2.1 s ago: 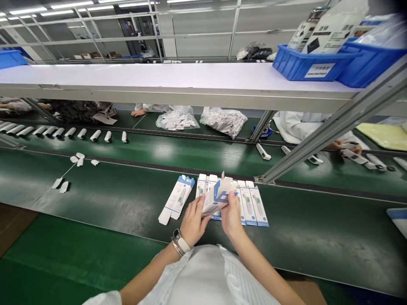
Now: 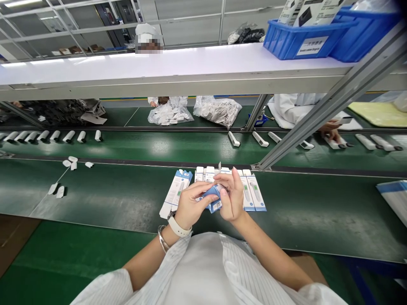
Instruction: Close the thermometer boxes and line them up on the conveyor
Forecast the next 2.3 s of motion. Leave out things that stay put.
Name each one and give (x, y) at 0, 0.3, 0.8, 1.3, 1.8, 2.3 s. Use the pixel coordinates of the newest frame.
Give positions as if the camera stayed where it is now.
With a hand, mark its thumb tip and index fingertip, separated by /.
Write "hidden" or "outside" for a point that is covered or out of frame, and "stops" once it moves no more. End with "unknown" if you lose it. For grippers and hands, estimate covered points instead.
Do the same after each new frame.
white and blue thermometer box: (212, 198) (213, 199) (196, 182) (199, 187) stops
white and blue thermometer box: (225, 171) (225, 171) (225, 171) (216, 184) (218, 187) (220, 188)
left hand: (217, 197)/(218, 187) (218, 203)/(217, 189) (189, 191)/(184, 192) (201, 201)/(197, 201) (197, 197)/(189, 192) (182, 197)/(169, 185)
right hand: (222, 192)/(234, 172) (221, 190)/(231, 168) (230, 178)/(238, 172) (219, 195)/(224, 184) (219, 199)/(220, 194) (226, 194)/(227, 190)

